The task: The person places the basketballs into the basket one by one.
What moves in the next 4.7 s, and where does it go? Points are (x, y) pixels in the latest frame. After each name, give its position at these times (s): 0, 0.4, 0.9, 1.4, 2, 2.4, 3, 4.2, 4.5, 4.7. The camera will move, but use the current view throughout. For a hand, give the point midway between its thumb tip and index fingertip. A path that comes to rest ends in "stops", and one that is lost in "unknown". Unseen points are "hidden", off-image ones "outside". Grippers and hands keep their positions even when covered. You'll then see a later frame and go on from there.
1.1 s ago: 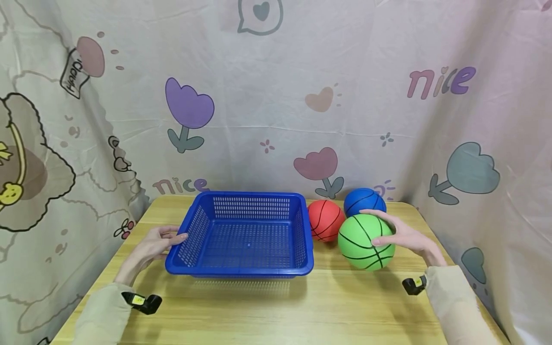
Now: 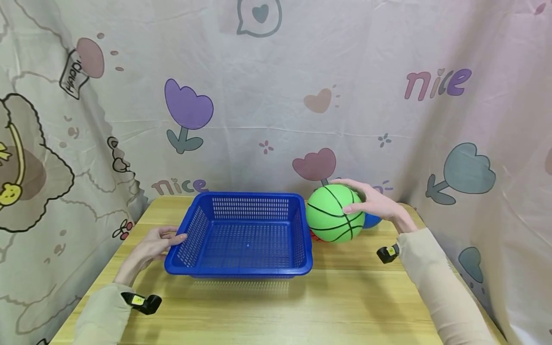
green basketball: (335, 214) (310, 207) (279, 199) (253, 198) (235, 207) (228, 213) (223, 218) (220, 221) stops
right hand: (332, 197) (303, 190) (274, 183) (248, 182) (229, 190) (224, 198) (219, 202) (214, 212) stops

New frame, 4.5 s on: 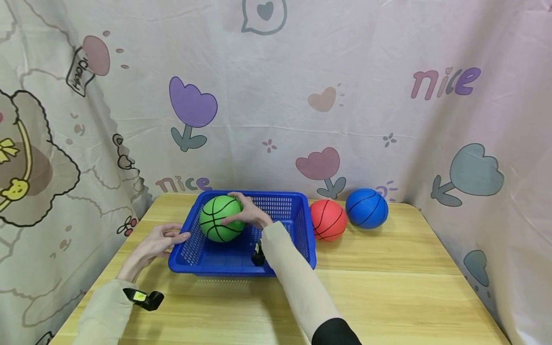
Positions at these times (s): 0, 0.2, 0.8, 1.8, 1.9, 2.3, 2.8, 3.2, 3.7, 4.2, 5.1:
red basketball: (329, 219) (329, 219) (329, 219) (329, 219) (329, 219) (329, 219) (327, 220) (330, 225) (332, 231) (334, 232) (339, 219)
right hand: (217, 209) (217, 209) (218, 210) (261, 192) (283, 189) (324, 202) (323, 207) (328, 211) (329, 219) (333, 221) (340, 208)

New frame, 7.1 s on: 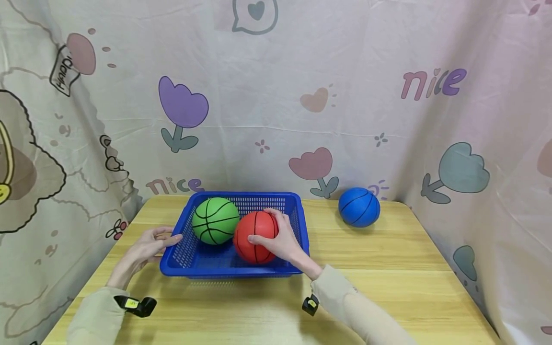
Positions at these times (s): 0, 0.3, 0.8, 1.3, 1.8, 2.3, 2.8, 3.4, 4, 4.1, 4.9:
red basketball: (257, 238) (255, 239) (254, 243) (248, 246) (244, 246) stops
right hand: (251, 224) (247, 226) (245, 230) (240, 234) stops

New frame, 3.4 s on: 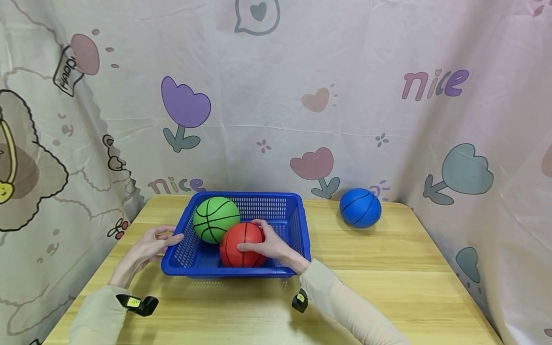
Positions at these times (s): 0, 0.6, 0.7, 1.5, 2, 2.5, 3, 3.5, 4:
blue basketball: (361, 208) (361, 208) (361, 208) (361, 208) (361, 208) (358, 208) (358, 212) (357, 217) (357, 219)
right hand: (239, 235) (239, 235) (239, 235) (241, 233) (303, 195) (361, 200) (363, 203) stops

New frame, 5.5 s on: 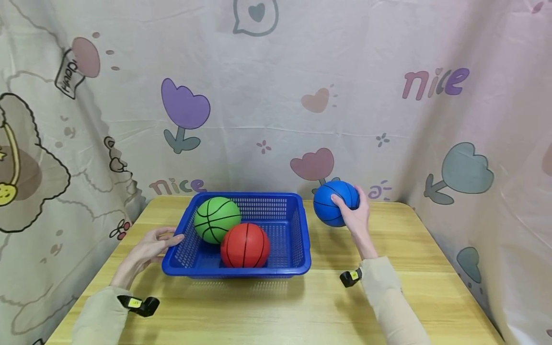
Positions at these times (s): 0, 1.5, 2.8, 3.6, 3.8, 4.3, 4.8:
blue basketball: (336, 203) (281, 205) (275, 215) (275, 215) (275, 216) (274, 218) hidden
right hand: (343, 190) (278, 193) (266, 203) (268, 205) stops

